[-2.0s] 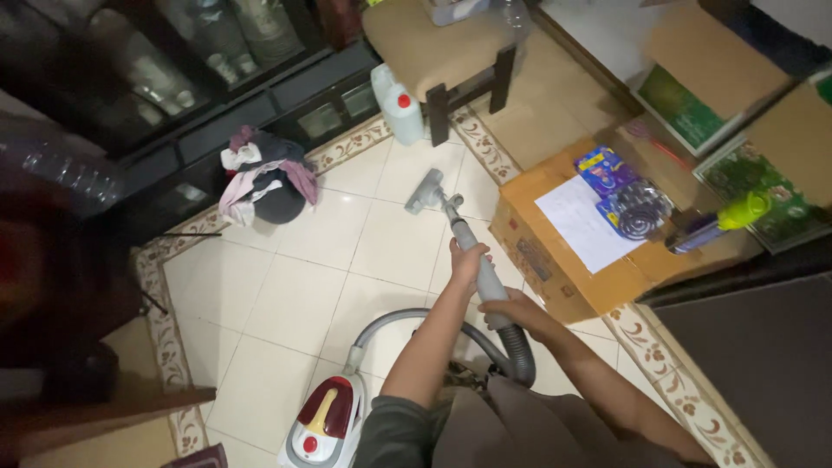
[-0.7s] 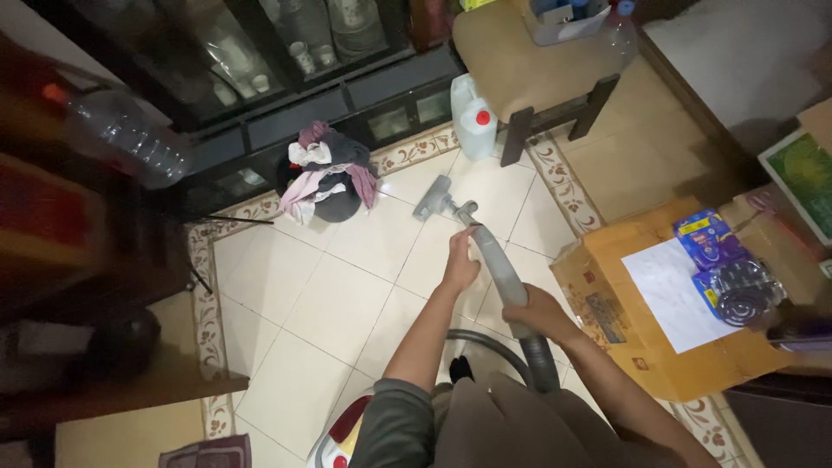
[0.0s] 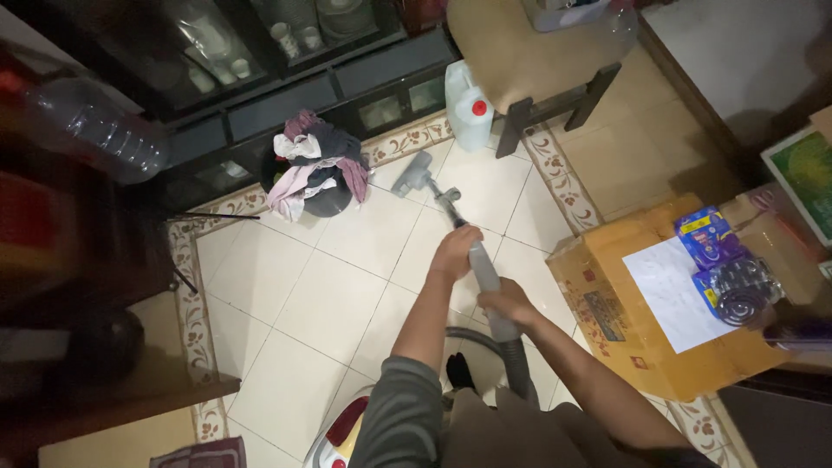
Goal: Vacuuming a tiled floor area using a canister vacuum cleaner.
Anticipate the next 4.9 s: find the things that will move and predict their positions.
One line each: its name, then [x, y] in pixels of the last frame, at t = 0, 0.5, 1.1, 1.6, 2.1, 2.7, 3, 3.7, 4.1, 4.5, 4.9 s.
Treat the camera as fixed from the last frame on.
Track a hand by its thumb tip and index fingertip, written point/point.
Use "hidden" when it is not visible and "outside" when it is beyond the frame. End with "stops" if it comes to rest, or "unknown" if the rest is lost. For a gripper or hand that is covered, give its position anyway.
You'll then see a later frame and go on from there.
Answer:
left hand: [475, 247]/[480, 238] [489, 290]/[493, 268] [472, 287]/[474, 272] [452, 279]/[446, 261] [553, 332]/[507, 297] [552, 344]/[504, 327] [507, 337]/[462, 325] [461, 321]/[421, 310] [504, 306]/[501, 296] [491, 301]/[463, 268] [448, 304]/[415, 275]
right hand: [480, 299]/[485, 299] [503, 335]/[507, 327] [479, 332]/[480, 328] [467, 338]/[467, 333] [555, 394]/[548, 385] [587, 438]/[578, 423] [543, 429]/[534, 415] [474, 402]/[471, 389] [487, 388]/[488, 383] [464, 352]/[464, 350] [421, 354]/[421, 353]

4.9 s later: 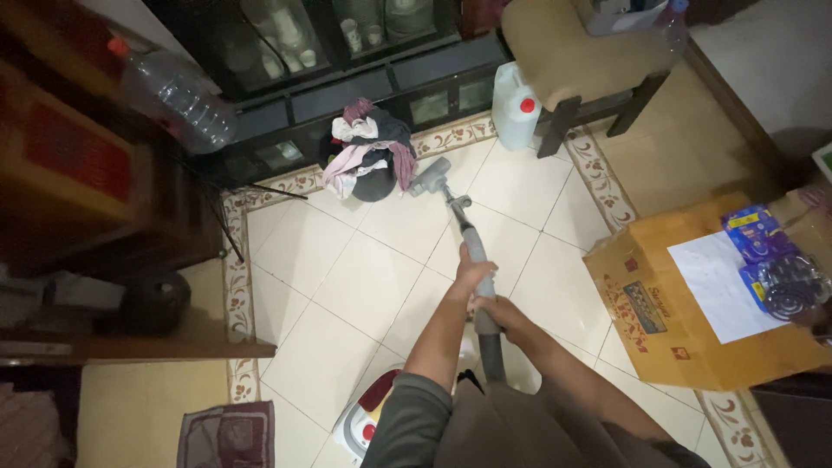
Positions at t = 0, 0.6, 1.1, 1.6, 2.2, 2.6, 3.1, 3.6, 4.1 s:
left hand: [496, 265]/[464, 240] [534, 301]/[496, 264] [631, 331]/[594, 288] [617, 343]/[567, 304] [632, 326]/[586, 293] [596, 296]/[552, 270] [531, 255]/[490, 236] [542, 240]/[522, 222] [514, 240]/[487, 215]
right hand: [471, 303]/[469, 306] [513, 338]/[511, 339] [610, 378]/[594, 377] [594, 387]/[585, 384] [630, 373]/[609, 375] [587, 332]/[570, 340] [518, 295]/[513, 303] [531, 277]/[521, 282] [498, 268]/[493, 272]

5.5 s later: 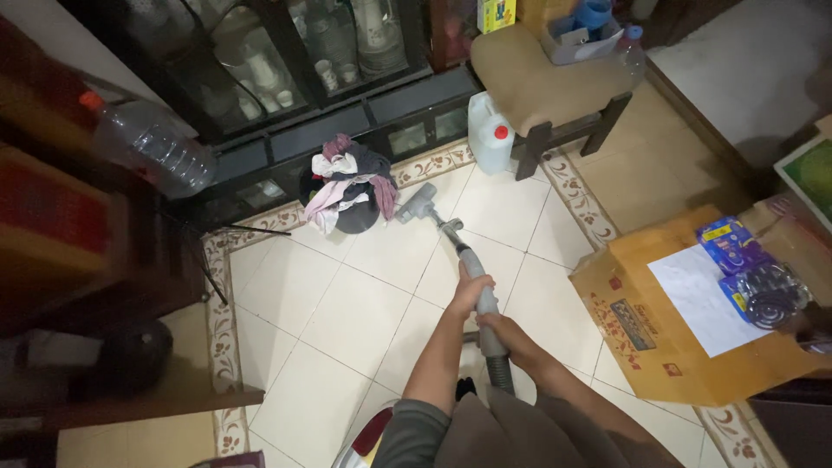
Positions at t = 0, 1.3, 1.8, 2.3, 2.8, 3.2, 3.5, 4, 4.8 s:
left hand: [492, 281]/[462, 259] [618, 358]/[567, 330] [588, 347]/[542, 322] [627, 354]/[579, 316] [574, 351]/[524, 328] [596, 341]/[560, 317] [602, 343]/[558, 309] [576, 347]/[529, 314] [619, 344]/[573, 300]
right hand: [479, 316]/[474, 322] [617, 423]/[603, 418] [582, 409]/[575, 411] [624, 403]/[606, 400] [574, 406]/[567, 404] [602, 417]/[586, 403] [596, 407]/[584, 397] [568, 401]/[564, 394] [606, 392]/[592, 383]

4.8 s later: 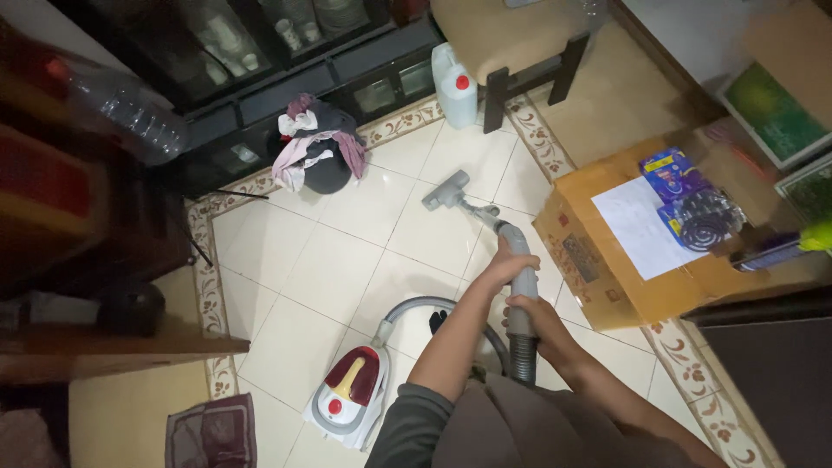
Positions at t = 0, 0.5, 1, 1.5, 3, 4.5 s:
left hand: [537, 264]/[504, 231] [469, 217]/[446, 193] [423, 186]/[398, 171] [411, 187]/[389, 179] [498, 256]/[463, 230] [486, 241]/[458, 240]
right hand: [513, 300]/[508, 297] [442, 245]/[445, 250] [402, 211]/[407, 215] [400, 221]/[408, 222] [472, 288]/[472, 290] [499, 301]/[493, 293]

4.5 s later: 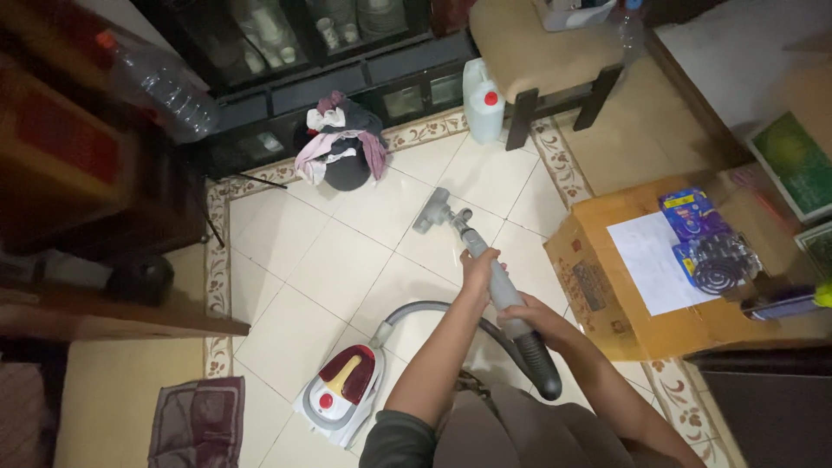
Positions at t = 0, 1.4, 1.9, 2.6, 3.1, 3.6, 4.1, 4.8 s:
left hand: [497, 251]/[470, 247] [447, 204]/[436, 197] [444, 193]/[429, 183] [474, 224]/[445, 205] [474, 203]/[456, 189] [485, 240]/[454, 225] [571, 287]/[541, 258] [565, 297]/[528, 272]
right hand: [504, 312]/[499, 303] [434, 250]/[439, 251] [420, 228]/[423, 235] [454, 253]/[455, 262] [456, 238]/[454, 246] [470, 272]/[467, 280] [551, 330]/[552, 334] [547, 342]/[537, 344]

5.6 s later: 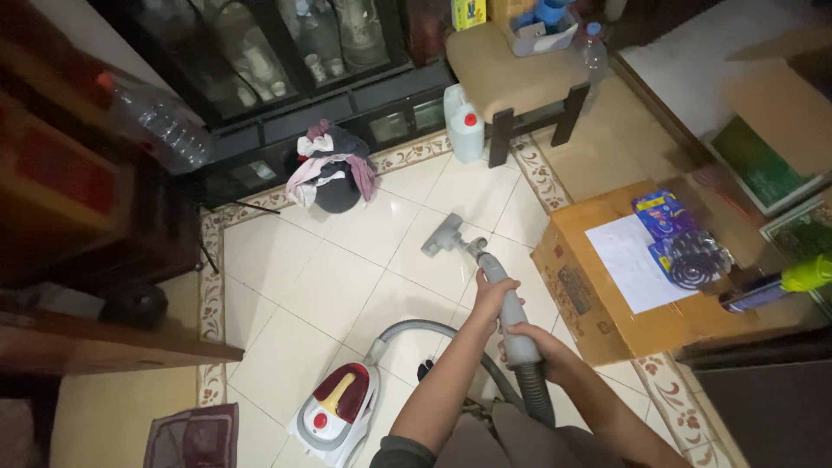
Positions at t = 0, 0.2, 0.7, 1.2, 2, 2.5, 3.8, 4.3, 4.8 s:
left hand: [517, 282]/[481, 266] [499, 284]/[466, 269] [486, 271]/[461, 264] [471, 284]/[441, 276] [450, 257]/[434, 255] [415, 242]/[399, 237] [397, 244]/[380, 239] [490, 284]/[462, 266] [522, 297]/[499, 273]
right hand: [510, 325]/[501, 332] [492, 322]/[485, 334] [488, 319]/[485, 324] [469, 326]/[465, 336] [453, 297]/[450, 309] [412, 276]/[411, 288] [390, 279]/[390, 290] [478, 323]/[474, 332] [505, 332]/[501, 339]

